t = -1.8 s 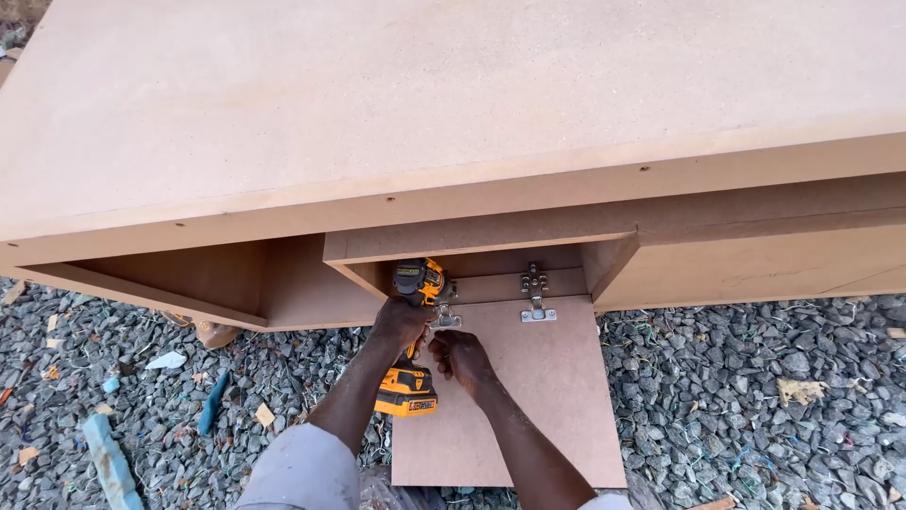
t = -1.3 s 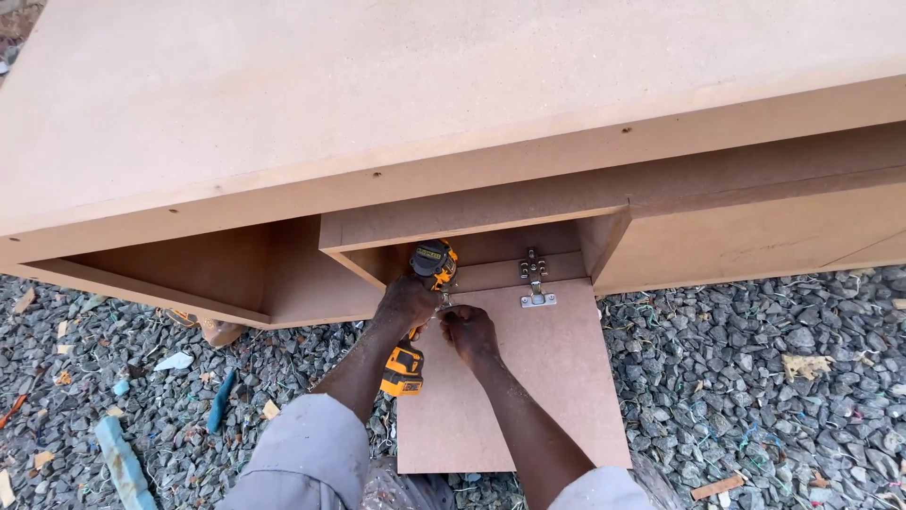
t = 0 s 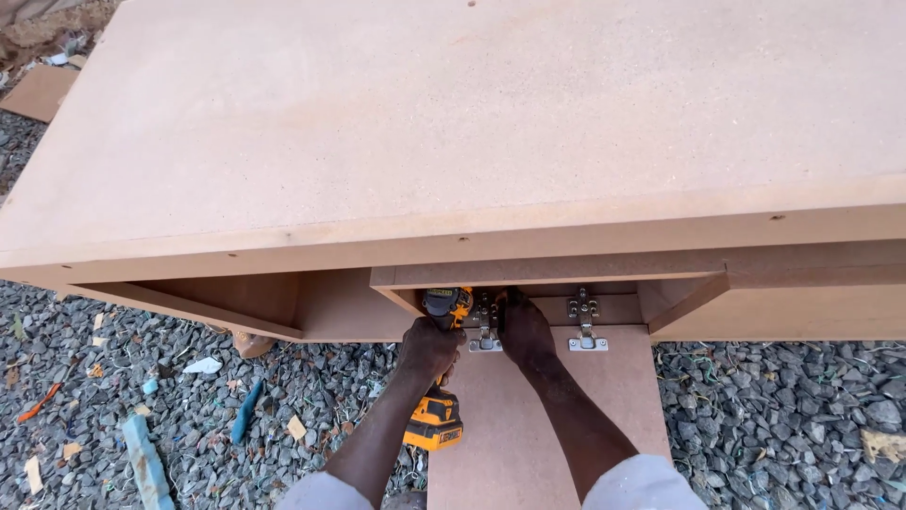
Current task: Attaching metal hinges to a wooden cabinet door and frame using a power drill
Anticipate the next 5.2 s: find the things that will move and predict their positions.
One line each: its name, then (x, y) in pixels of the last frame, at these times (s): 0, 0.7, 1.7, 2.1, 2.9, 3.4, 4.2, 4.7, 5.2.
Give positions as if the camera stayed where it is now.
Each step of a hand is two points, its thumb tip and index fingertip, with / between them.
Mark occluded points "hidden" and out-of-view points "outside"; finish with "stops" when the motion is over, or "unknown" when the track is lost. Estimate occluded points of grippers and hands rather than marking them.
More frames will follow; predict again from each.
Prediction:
orange and black cordless drill: (440, 363) (440, 361) (445, 349) (446, 358) (437, 367) (442, 362) (445, 363) (435, 374) (421, 386)
left hand: (466, 337)/(458, 343) (462, 334)/(456, 338) (469, 319)/(459, 345) (469, 322)/(460, 346) (458, 341)/(456, 347) (464, 342)/(456, 353) (470, 321)/(458, 347) (454, 348)/(450, 348) (438, 361)/(423, 347)
right hand: (499, 308)/(501, 303) (488, 348)/(480, 357) (484, 339)/(488, 329) (479, 305)/(487, 315) (516, 308)/(509, 317) (449, 371)/(443, 393) (480, 323)/(482, 323) (475, 321)/(482, 308) (466, 313)/(461, 304)

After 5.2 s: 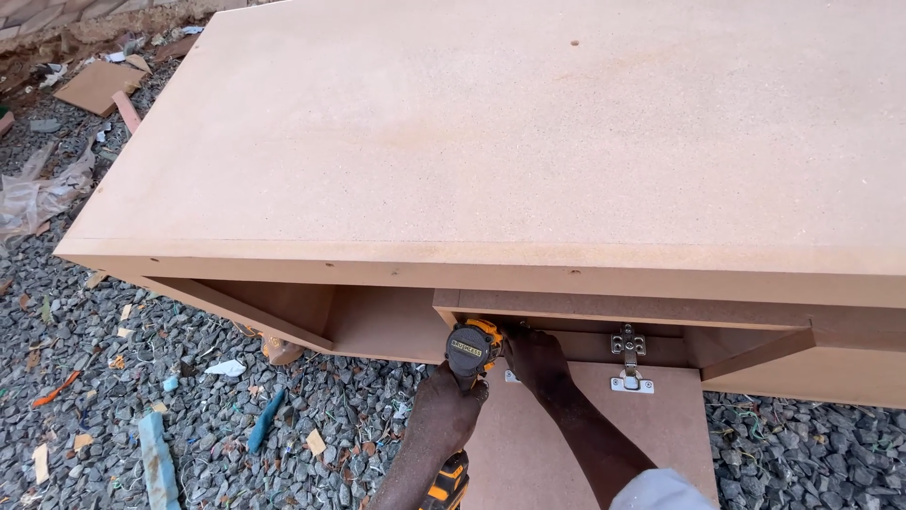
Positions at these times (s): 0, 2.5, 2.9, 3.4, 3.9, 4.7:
orange and black cordless drill: (462, 411) (563, 480) (701, 504) outside outside (794, 411)
wooden cabinet door with hinges: (595, 450) (394, 446) (407, 432) stops
wooden cabinet door with hinges: (828, 374) (828, 374) outside outside (854, 497) outside
left hand: (482, 387)/(465, 371) (604, 472)/(568, 449) (742, 506)/(713, 470) outside/(719, 478) (802, 498)/(784, 500) (836, 404)/(813, 403)
right hand: (505, 340)/(500, 330) (531, 454)/(531, 447) outside/(877, 423) outside/(904, 441) outside (827, 457)/(809, 493)

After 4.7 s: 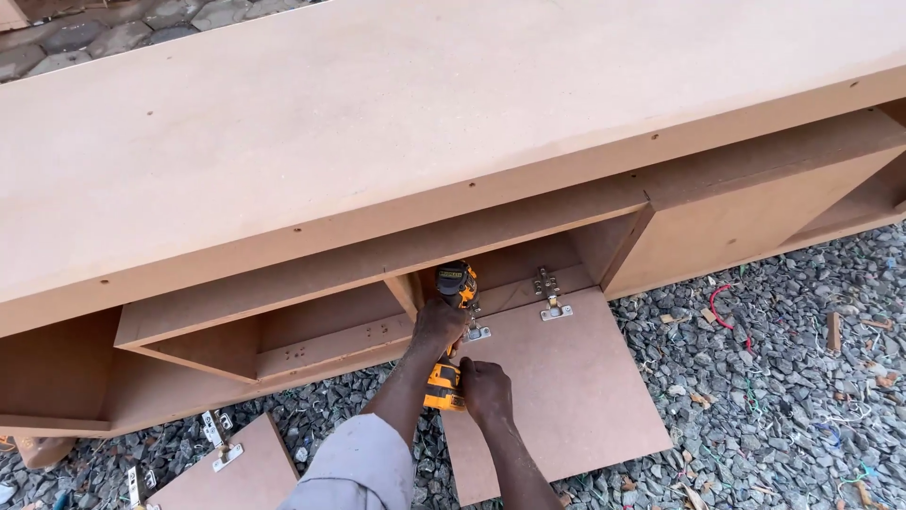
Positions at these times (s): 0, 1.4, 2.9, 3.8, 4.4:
left hand: (471, 319)/(462, 323) (465, 309)/(459, 324) (462, 341)/(452, 345) (469, 301)/(460, 311) (462, 295)/(456, 310)
right hand: (468, 357)/(462, 388) (455, 355)/(449, 376) (510, 294)/(496, 302) (461, 325)/(466, 330) (487, 297)/(482, 298)

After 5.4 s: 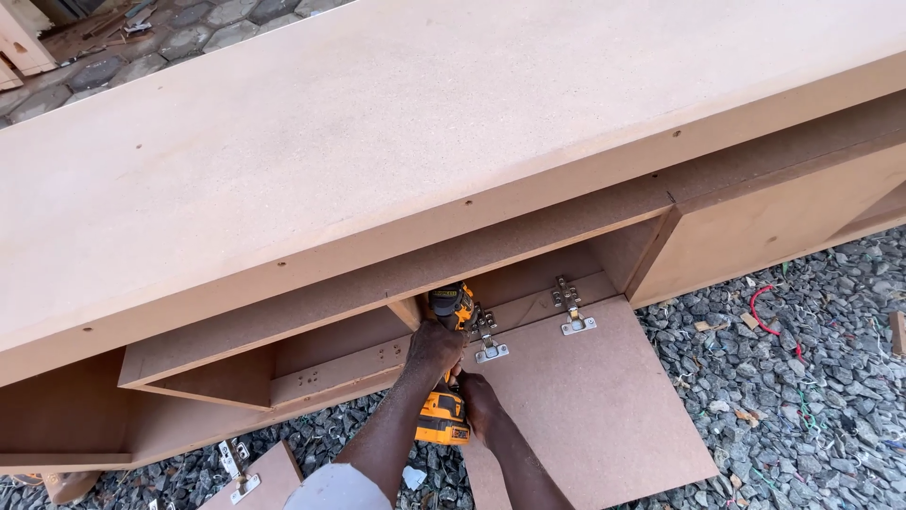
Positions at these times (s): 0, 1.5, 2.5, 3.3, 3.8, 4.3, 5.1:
orange and black cordless drill: (447, 360) (450, 352) (446, 363) (447, 367) (453, 358) (452, 361) (508, 339)
left hand: (465, 342)/(463, 353) (461, 342)/(461, 362) (455, 351)/(456, 364) (465, 354)/(457, 357) (462, 348)/(459, 360) (461, 346)/(459, 357) (529, 317)/(524, 325)
right hand: (454, 378)/(442, 386) (444, 366)/(438, 373) (477, 307)/(478, 310) (448, 378)/(444, 389) (452, 379)/(444, 378) (480, 326)/(480, 324) (531, 360)/(522, 357)

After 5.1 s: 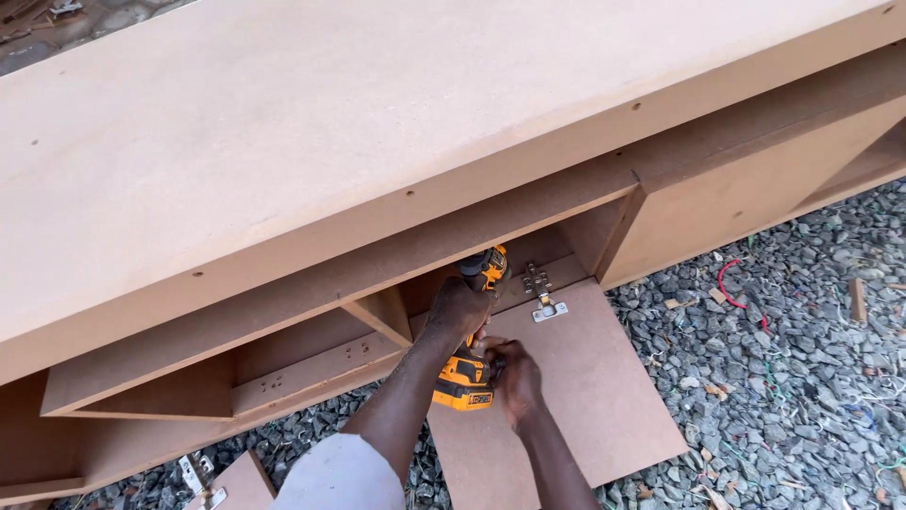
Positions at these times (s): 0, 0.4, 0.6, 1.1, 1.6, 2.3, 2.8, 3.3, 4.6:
orange and black cordless drill: (473, 329) (503, 317) (504, 317) (507, 301) (505, 308) (504, 313) (503, 317) (504, 308) (509, 308)
left hand: (493, 304)/(489, 313) (523, 298)/(520, 309) (526, 297)/(523, 307) (518, 302)/(514, 316) (515, 296)/(510, 309) (511, 301)/(502, 314) (525, 304)/(512, 318) (519, 297)/(513, 315) (538, 290)/(520, 305)
right hand: (500, 347)/(490, 345) (505, 341)/(489, 353) (506, 341)/(490, 353) (495, 325)/(487, 336) (534, 285)/(531, 278) (552, 281)/(547, 292) (497, 329)/(492, 337) (496, 316)/(481, 326) (514, 316)/(506, 320)

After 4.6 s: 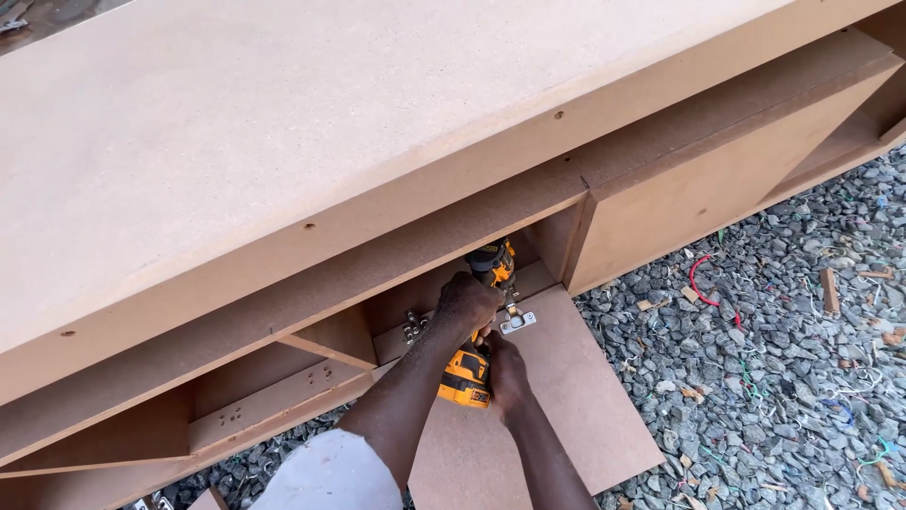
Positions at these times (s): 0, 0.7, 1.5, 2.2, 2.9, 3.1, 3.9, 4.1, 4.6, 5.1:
orange and black cordless drill: (478, 324) (488, 306) (479, 320) (475, 321) (496, 310) (495, 309) (443, 388) (439, 414) (446, 419) (444, 442)
left hand: (508, 305)/(490, 320) (522, 319)/(490, 307) (509, 305)/(499, 319) (503, 295)/(492, 316) (523, 282)/(512, 305) (522, 284)/(510, 307) (475, 364)/(465, 397) (466, 389)/(459, 413) (469, 409)/(470, 423) (464, 421)/(459, 437)
right hand: (481, 335)/(472, 340) (487, 315)/(479, 324) (517, 274)/(515, 282) (504, 310)/(504, 326) (526, 290)/(524, 294) (526, 288)/(518, 290) (535, 311)/(526, 299) (526, 302)/(520, 291) (525, 288)/(523, 285) (621, 337)/(603, 328)

